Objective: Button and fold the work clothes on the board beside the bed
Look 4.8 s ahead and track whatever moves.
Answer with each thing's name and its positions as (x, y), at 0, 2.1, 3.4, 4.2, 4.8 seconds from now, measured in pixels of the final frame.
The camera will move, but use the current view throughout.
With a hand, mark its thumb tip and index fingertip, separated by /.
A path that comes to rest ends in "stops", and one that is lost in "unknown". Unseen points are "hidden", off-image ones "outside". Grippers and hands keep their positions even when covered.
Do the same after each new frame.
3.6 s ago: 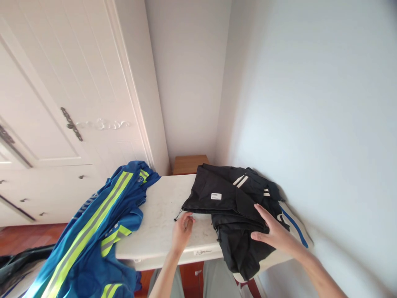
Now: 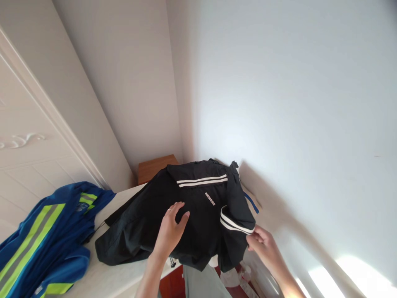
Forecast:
black jacket with white stripes: (189, 214) (188, 216) (185, 216) (181, 220) (180, 222)
left hand: (187, 212)/(185, 204) (178, 197)/(174, 187) (103, 261)/(96, 254) (93, 263)/(95, 254) (102, 260)/(112, 252)

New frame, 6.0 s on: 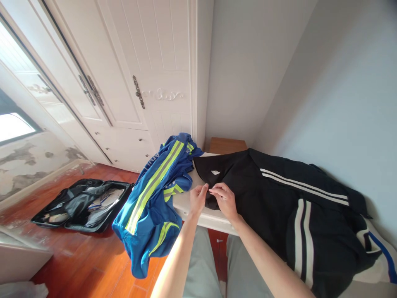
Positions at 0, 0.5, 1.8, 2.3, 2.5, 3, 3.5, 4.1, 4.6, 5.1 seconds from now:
black jacket with white stripes: (279, 203) (279, 204) (267, 197) (255, 194) (257, 194) (258, 198) (259, 197) (258, 198) (257, 197) (262, 196)
left hand: (208, 184)/(207, 195) (202, 181)/(199, 193) (284, 186)/(272, 175) (291, 186)/(289, 180) (289, 184)/(295, 187) (296, 195)/(298, 194) (304, 180)/(311, 179) (296, 179)/(298, 180) (303, 179)/(302, 181) (350, 173)/(345, 173)
right hand: (214, 190)/(208, 191) (215, 204)/(209, 202) (338, 129)/(333, 120) (326, 181)/(318, 171) (334, 173)/(325, 182) (293, 179)/(300, 184) (309, 182)/(308, 189) (316, 192)/(312, 197) (321, 171)/(328, 180) (351, 181)/(338, 186)

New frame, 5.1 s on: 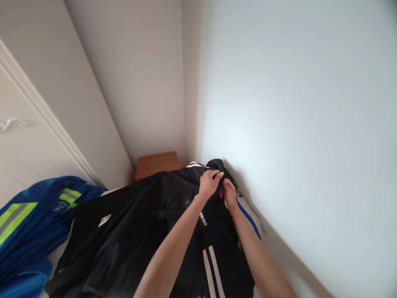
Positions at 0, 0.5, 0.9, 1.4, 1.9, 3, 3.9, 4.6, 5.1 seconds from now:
black jacket with white stripes: (164, 232) (166, 228) (169, 230) (183, 228) (175, 243) (157, 236) (164, 234) (172, 237) (186, 231)
left hand: (221, 174)/(221, 173) (215, 172)/(217, 179) (205, 180)/(205, 178) (120, 245)/(113, 235) (83, 284)/(103, 275) (206, 198)/(208, 197) (209, 188)/(209, 188) (116, 233)/(115, 239) unknown
right hand: (224, 179)/(222, 184) (224, 180)/(224, 188) (228, 181)/(228, 189) (227, 181)/(227, 188) (227, 177)/(226, 182) (224, 176)/(221, 174) (225, 180)/(220, 177) (248, 175)/(248, 170) (251, 181)/(254, 177)

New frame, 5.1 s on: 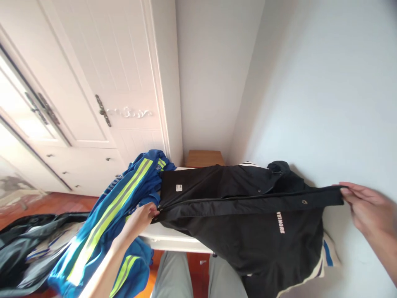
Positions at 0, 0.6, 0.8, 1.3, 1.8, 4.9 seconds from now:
black jacket with white stripes: (245, 214) (241, 219) (241, 220) (238, 221) (237, 219) hidden
right hand: (338, 188)/(342, 186) (229, 214)/(218, 204) (181, 224)/(175, 209) (181, 236)/(181, 233) (179, 226)/(180, 231) (266, 181)/(253, 190)

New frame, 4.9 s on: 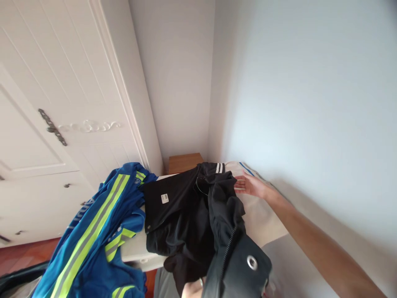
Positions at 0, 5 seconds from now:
right hand: (240, 172)/(231, 182) (160, 187)/(163, 185)

